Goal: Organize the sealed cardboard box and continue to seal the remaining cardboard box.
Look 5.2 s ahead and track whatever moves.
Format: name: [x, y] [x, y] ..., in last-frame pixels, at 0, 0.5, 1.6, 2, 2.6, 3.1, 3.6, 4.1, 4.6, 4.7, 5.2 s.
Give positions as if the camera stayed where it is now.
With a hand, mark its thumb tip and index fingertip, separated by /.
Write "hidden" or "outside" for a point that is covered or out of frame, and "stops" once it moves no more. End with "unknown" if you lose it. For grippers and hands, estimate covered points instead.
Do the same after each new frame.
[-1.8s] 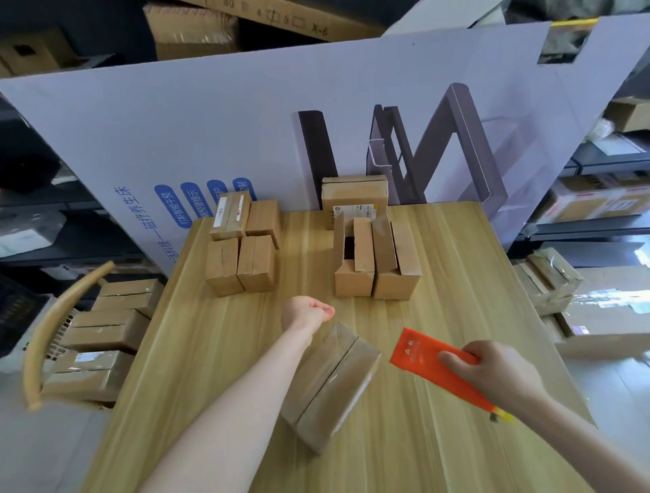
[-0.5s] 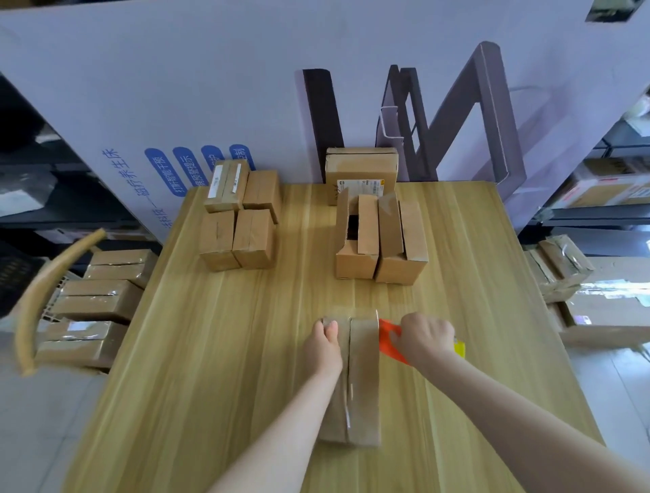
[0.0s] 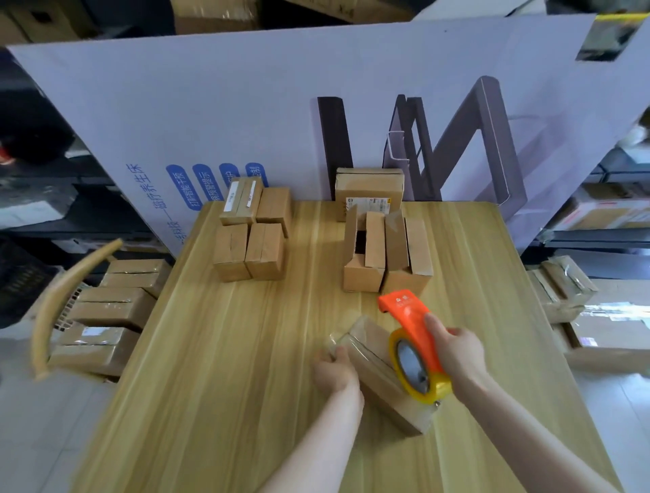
orange tape dispenser with tape roll: [416, 344] [411, 348] [409, 349] [432, 343] [433, 346] [382, 351] [380, 359] [408, 388] [379, 377] [381, 378] [373, 359]
long taped cardboard box: [384, 376] [388, 377] [380, 376] [392, 379] [324, 388] [305, 406] [305, 406] [305, 406] [305, 406] [305, 406] [313, 405]
left hand: [340, 347]/[329, 351] [365, 327]/[365, 315] [332, 352]/[344, 368] [362, 328]/[356, 347] [321, 348]/[300, 344] [337, 306]/[340, 318] [298, 298]/[303, 307] [292, 329]/[293, 327] [290, 331]/[276, 328] [290, 335]/[259, 325] [307, 336]/[305, 346]
right hand: [427, 312]/[431, 348] [423, 322]/[425, 357] [420, 325]/[422, 361] [448, 321]/[445, 358] [441, 332]/[445, 359] [390, 338]/[402, 355] [386, 341]/[403, 362] [408, 367]/[427, 387] [384, 359]/[406, 381] [386, 358]/[406, 379] [379, 337]/[398, 355]

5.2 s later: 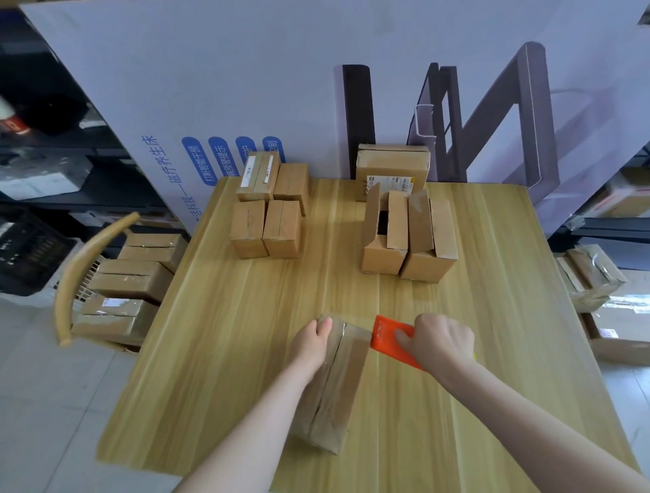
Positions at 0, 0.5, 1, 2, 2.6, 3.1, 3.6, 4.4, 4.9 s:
orange tape dispenser with tape roll: [396, 342] [422, 306] [419, 325] [417, 325] [457, 322] [432, 293] [432, 267] [432, 227] [487, 281]
long taped cardboard box: [333, 384] [384, 377] [392, 381] [391, 379] [337, 354] [320, 303] [320, 250] [321, 183] [321, 183]
small cardboard box with flaps: [384, 233] [384, 233] [384, 233] [384, 233] [384, 233] hidden hidden [389, 225] [379, 287]
left hand: [327, 316]/[323, 326] [331, 337]/[336, 344] [354, 336]/[360, 318] [336, 333]/[341, 329] [356, 336]/[339, 314] [353, 315]/[329, 300] unknown
right hand: [403, 320]/[423, 339] [433, 287]/[443, 320] [438, 301]/[434, 337] [435, 301]/[431, 335] [476, 301]/[474, 334] [444, 274]/[438, 305] unknown

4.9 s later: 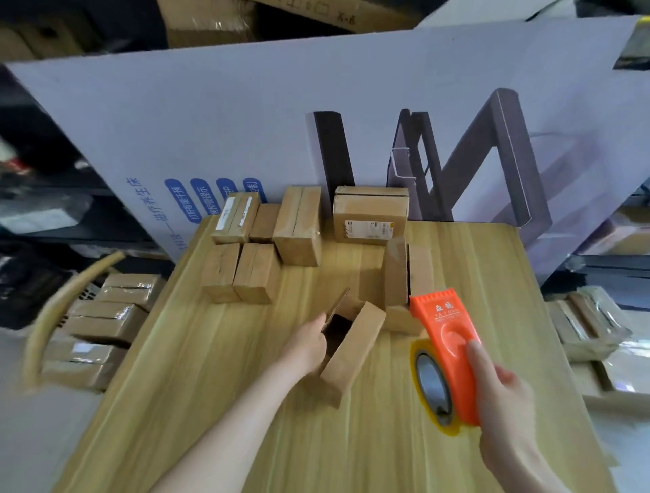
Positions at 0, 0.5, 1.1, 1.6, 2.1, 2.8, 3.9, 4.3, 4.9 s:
orange tape dispenser with tape roll: [447, 358] [458, 437] [425, 475] [409, 478] [407, 484] [400, 487] outside stops
small cardboard box with flaps: [347, 344] [390, 435] [383, 472] [376, 478] [376, 478] [376, 478] [376, 478] [376, 478] [379, 486]
left hand: [315, 331]/[322, 309] [396, 478]/[372, 427] [338, 445]/[339, 410] [367, 428]/[362, 431] [352, 428]/[353, 436] [331, 444]/[343, 436] [310, 436]/[315, 435] [304, 430]/[295, 415] [336, 402]/[349, 418]
right hand: [469, 338]/[453, 370] [475, 417]/[470, 450] [432, 456]/[443, 483] [416, 458]/[436, 488] [417, 467]/outside [409, 474]/outside [385, 449]/[421, 476] [374, 447]/[409, 467] [378, 450]/[417, 480]

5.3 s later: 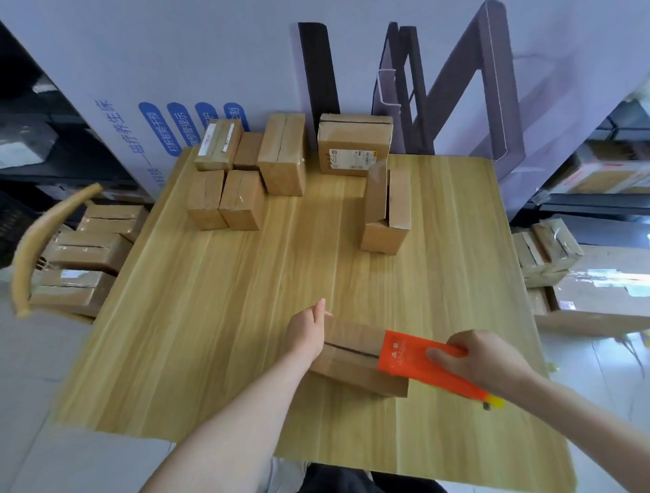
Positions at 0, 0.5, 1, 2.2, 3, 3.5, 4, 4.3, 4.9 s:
orange tape dispenser with tape roll: [432, 366] [474, 383] [448, 362] [394, 315] [371, 326] [408, 346] [401, 358] stops
small cardboard box with flaps: [357, 356] [357, 356] [359, 354] [309, 374] [309, 374] [309, 374] [309, 374] [309, 374] [318, 365]
left hand: [319, 299]/[331, 317] [318, 299]/[329, 317] [399, 342]/[382, 327] [349, 284]/[358, 288] [329, 296]/[330, 293] [294, 293]/[303, 289] [312, 303]/[315, 304] [285, 303]/[278, 295] [308, 301]/[301, 323]
right hand: [427, 345]/[454, 367] [476, 369]/[500, 382] [441, 340]/[471, 349] [403, 308]/[412, 325] [381, 324]/[394, 336] [414, 335]/[427, 354] [406, 346]/[421, 366] [402, 348]/[415, 370] [405, 356]/[421, 373]

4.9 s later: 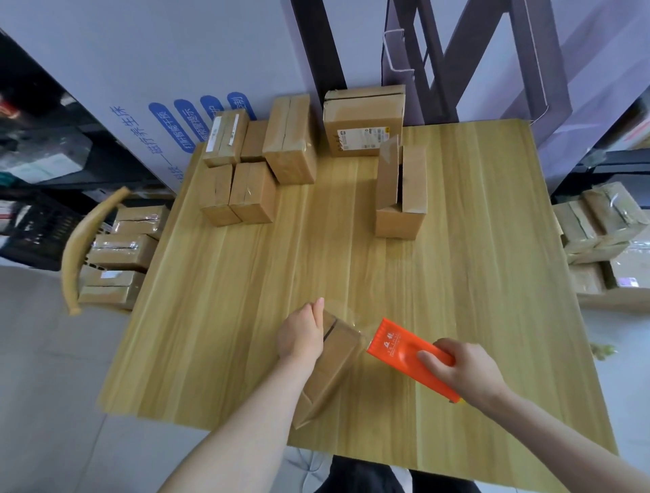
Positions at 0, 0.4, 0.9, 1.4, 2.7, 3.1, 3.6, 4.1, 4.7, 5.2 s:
orange tape dispenser with tape roll: [412, 357] [394, 332] [417, 294] [397, 315] [391, 320] [479, 313] [432, 327] [375, 335] [381, 333] [419, 355]
small cardboard box with flaps: [326, 364] [326, 363] [365, 374] [385, 372] [372, 358] [399, 362] [334, 353] [309, 371] stops
left hand: [317, 296]/[313, 317] [317, 297]/[316, 320] [335, 329]/[335, 330] [355, 319]/[364, 290] [336, 344]/[347, 366] [381, 322]/[382, 303] [329, 315]/[307, 307] [332, 285]/[334, 293] [316, 267]/[318, 265] [319, 284]/[316, 287]
right hand: [420, 352]/[438, 371] [393, 309]/[412, 322] [427, 274]/[443, 307] [415, 295]/[411, 334] [407, 300]/[401, 335] [517, 298]/[494, 327] [451, 315]/[446, 338] [386, 326]/[396, 346] [392, 319]/[409, 345] [424, 339]/[445, 360]

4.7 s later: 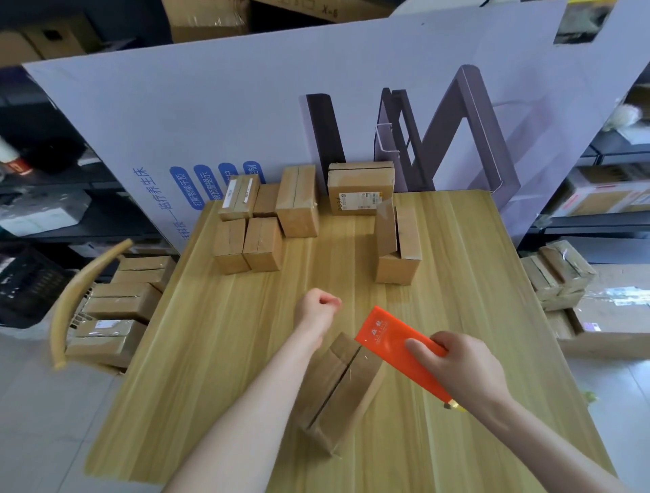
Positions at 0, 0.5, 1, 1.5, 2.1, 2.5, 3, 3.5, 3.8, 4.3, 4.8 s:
orange tape dispenser with tape roll: [404, 353] [433, 380] [425, 374] [414, 349] [426, 341] [429, 341] [427, 343] [462, 334] [464, 325] [417, 283] [393, 252]
small cardboard box with flaps: [338, 393] [338, 393] [345, 392] [371, 398] [405, 389] [403, 383] [403, 386] [406, 392] [394, 359] [317, 258] [292, 217]
left hand: [335, 303]/[337, 301] [332, 323]/[329, 325] [339, 327]/[335, 328] [331, 350]/[341, 361] [383, 333]/[378, 312] [386, 336]/[385, 330] [367, 355]/[361, 340] [372, 343]/[355, 327] [429, 383]/[398, 353] [334, 292]/[327, 262] [306, 256]/[314, 228]
right hand: [413, 339]/[429, 362] [436, 364]/[456, 384] [427, 355]/[449, 376] [419, 332]/[438, 356] [442, 318]/[436, 353] [447, 319]/[441, 351] [444, 319]/[441, 351] [484, 312]/[480, 340] [482, 300]/[479, 328] [434, 261]/[429, 288] [412, 235]/[403, 254]

